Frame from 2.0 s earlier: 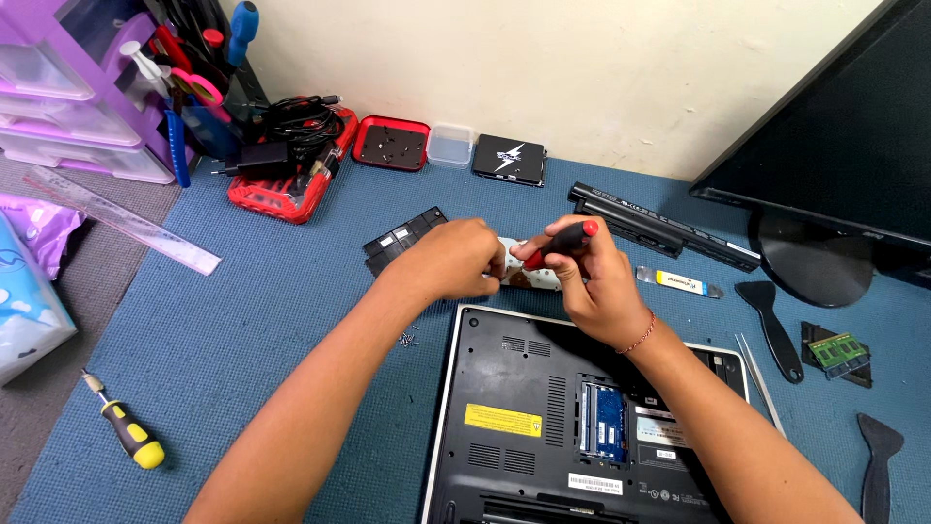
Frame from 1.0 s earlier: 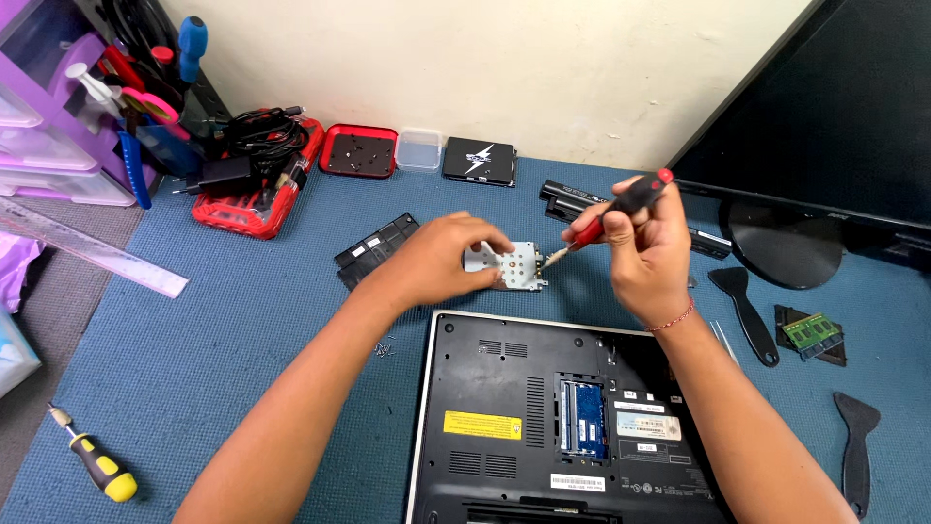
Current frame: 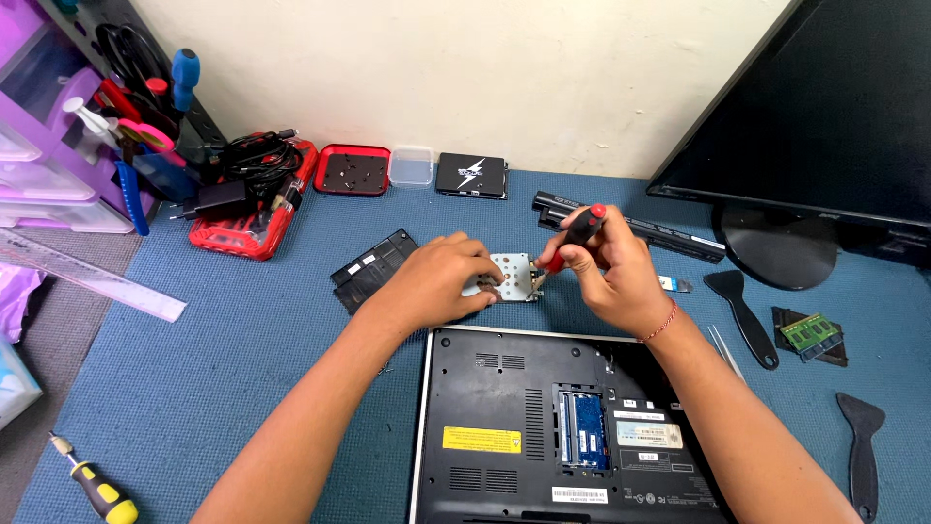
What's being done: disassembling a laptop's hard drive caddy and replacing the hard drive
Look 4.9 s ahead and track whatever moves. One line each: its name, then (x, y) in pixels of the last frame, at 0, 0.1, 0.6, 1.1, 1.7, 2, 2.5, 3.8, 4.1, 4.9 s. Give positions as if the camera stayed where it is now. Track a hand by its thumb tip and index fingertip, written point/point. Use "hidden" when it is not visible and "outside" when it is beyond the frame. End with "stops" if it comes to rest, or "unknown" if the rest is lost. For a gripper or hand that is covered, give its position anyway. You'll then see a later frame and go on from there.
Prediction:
red and black screwdriver: (569, 245) (570, 245) (563, 248) (567, 240) (559, 255) (556, 252) (557, 255) (556, 261) (557, 257) (623, 207)
left hand: (493, 300)/(497, 280) (493, 301)/(497, 280) (538, 257)/(546, 233) (604, 245)/(598, 226) (599, 237)/(600, 214) (577, 218)/(597, 221) (583, 229)/(597, 217) (588, 241)/(591, 214) (585, 240)/(587, 224) (545, 238)/(547, 227)
right hand: (557, 245)/(560, 227) (560, 245)/(561, 225) (545, 260)/(564, 233) (542, 258)/(569, 221) (536, 271)/(553, 249) (545, 272)/(547, 262) (536, 278)/(550, 252) (540, 281)/(549, 269) (536, 279)/(550, 264) (606, 199)/(617, 196)

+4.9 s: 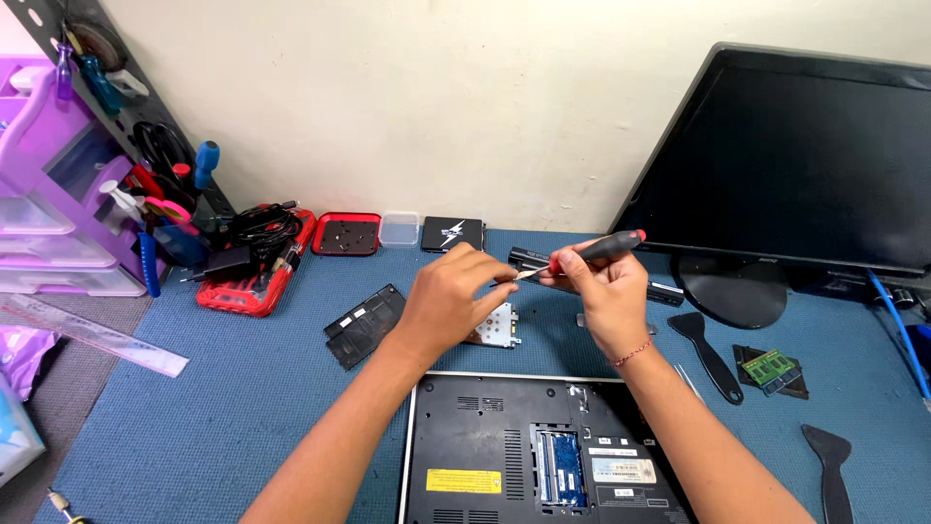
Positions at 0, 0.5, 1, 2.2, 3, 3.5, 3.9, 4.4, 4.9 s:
red and black screwdriver: (579, 258) (582, 259) (612, 260) (553, 265) (536, 267) (528, 257) (534, 252) (530, 257) (527, 261)
left hand: (513, 286)/(513, 277) (511, 275)/(513, 273) (488, 252)/(491, 251) (492, 328)/(488, 300) (477, 282)/(481, 260) (547, 261)/(530, 240) (559, 233)/(556, 217) (552, 244)/(548, 217) (548, 228)/(542, 204)
right hand: (564, 252)/(574, 249) (564, 253)/(575, 252) (611, 246)/(619, 248) (534, 270)/(545, 259) (522, 274)/(529, 258) (518, 273)/(521, 261) (504, 272)/(523, 257) (508, 280)/(522, 264) (514, 279)/(523, 264)

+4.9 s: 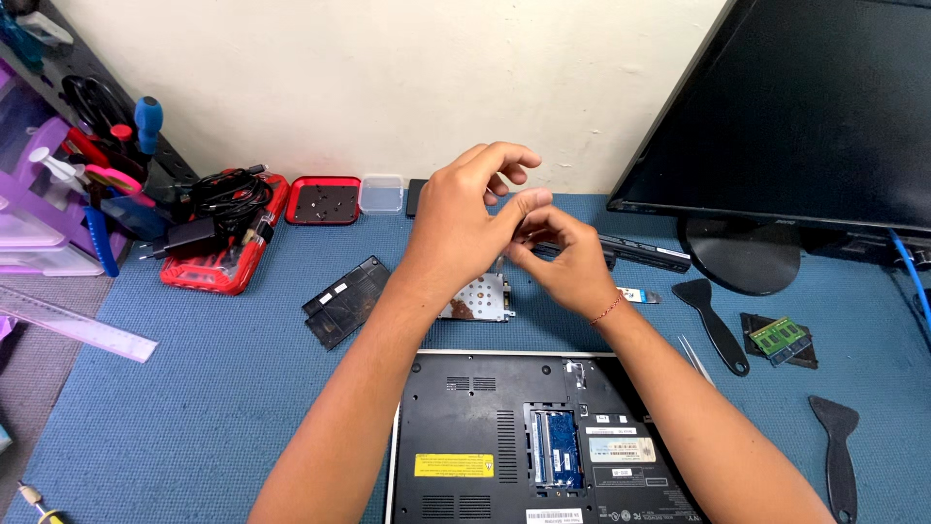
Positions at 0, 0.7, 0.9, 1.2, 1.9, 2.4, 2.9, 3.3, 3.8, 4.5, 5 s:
red and black screwdriver: (519, 229) (516, 228) (512, 231) (513, 229) (511, 228) (571, 206) (588, 205) (600, 194) (601, 196) (599, 198) (587, 197)
left hand: (543, 191)/(536, 163) (539, 203)/(528, 173) (530, 198)/(534, 179) (532, 197)/(540, 174) (521, 197)/(531, 197) (513, 239)/(520, 207) (516, 200)/(520, 197) (504, 181)/(508, 176) (501, 185)/(506, 176) (503, 185)/(511, 177) (500, 204)/(501, 145)
right hand: (506, 248)/(516, 230) (497, 253)/(511, 234) (494, 254)/(512, 229) (499, 247)/(510, 234) (502, 246)/(502, 236) (555, 211)/(557, 193) (589, 188)/(592, 194) (615, 180)/(610, 187) (616, 182)/(618, 186) (613, 183)/(614, 189) (592, 192)/(605, 182)

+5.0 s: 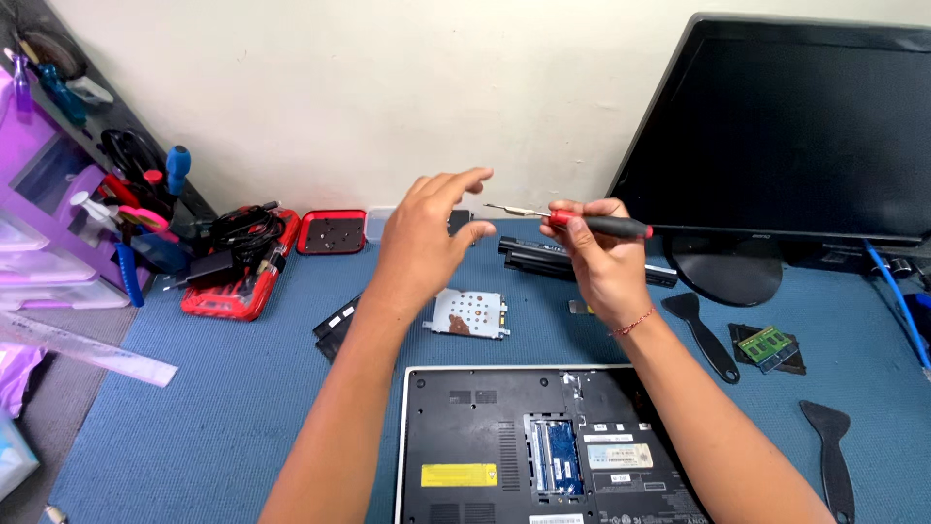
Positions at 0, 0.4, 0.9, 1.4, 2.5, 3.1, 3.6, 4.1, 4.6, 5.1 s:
red and black screwdriver: (570, 220) (470, 250) (449, 281) (446, 287) (424, 296) (436, 295) (428, 295) stops
left hand: (490, 229)/(489, 177) (402, 267)/(408, 234) (420, 313)/(434, 288) (424, 267)/(430, 258) (436, 275)/(438, 266) (446, 290)/(443, 274) (441, 289)/(432, 262) (428, 275)/(443, 272) (432, 274)/(437, 286) (439, 280)/(446, 271)
right hand: (575, 215)/(585, 206) (457, 265)/(465, 234) (440, 293)/(444, 265) (434, 304)/(442, 276) (434, 311)/(433, 302) (417, 309)/(443, 297) (425, 309)/(444, 298) (428, 308)/(438, 298) (433, 306)/(429, 284) (415, 314)/(438, 277)

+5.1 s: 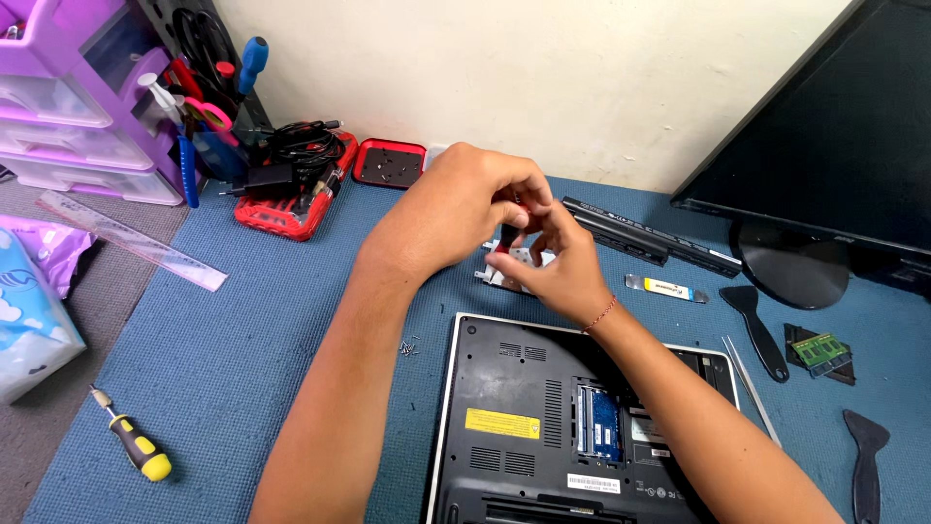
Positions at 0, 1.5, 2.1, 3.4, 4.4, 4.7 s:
red and black screwdriver: (508, 237) (493, 225) (448, 231) (685, 295) (717, 295) (719, 296)
left hand: (531, 223)/(542, 213) (430, 229)/(433, 206) (383, 261)/(391, 250) (619, 305)/(620, 305) (614, 287)/(613, 282) (615, 288)/(614, 283)
right hand: (487, 256)/(516, 222) (474, 233)/(486, 214) (434, 240)/(445, 221) (673, 293)/(687, 280) (728, 292)/(744, 280) (731, 291)/(748, 279)

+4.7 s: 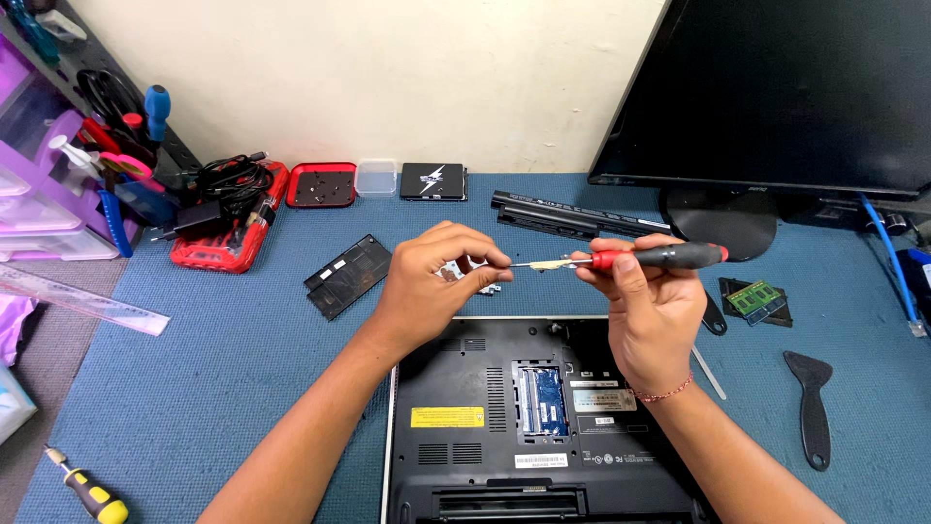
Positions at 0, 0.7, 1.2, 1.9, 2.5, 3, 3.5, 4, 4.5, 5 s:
red and black screwdriver: (618, 261) (621, 261) (628, 261) (631, 264) (651, 286) (630, 293) (606, 291) (631, 279) stops
left hand: (511, 268)/(507, 264) (511, 267)/(511, 260) (512, 269)/(509, 255) (516, 273)/(514, 260) (543, 342)/(542, 327) (544, 342)/(541, 328) (581, 307)/(578, 292) (659, 274)/(666, 249) stops
right hand: (626, 254)/(642, 241) (631, 258)/(643, 245) (639, 257)/(651, 248) (630, 260)/(650, 249) (628, 290)/(635, 272) (615, 296)/(625, 273) (584, 306)/(598, 287) (581, 307)/(599, 283) (601, 298)/(642, 294) (614, 306)/(631, 293)

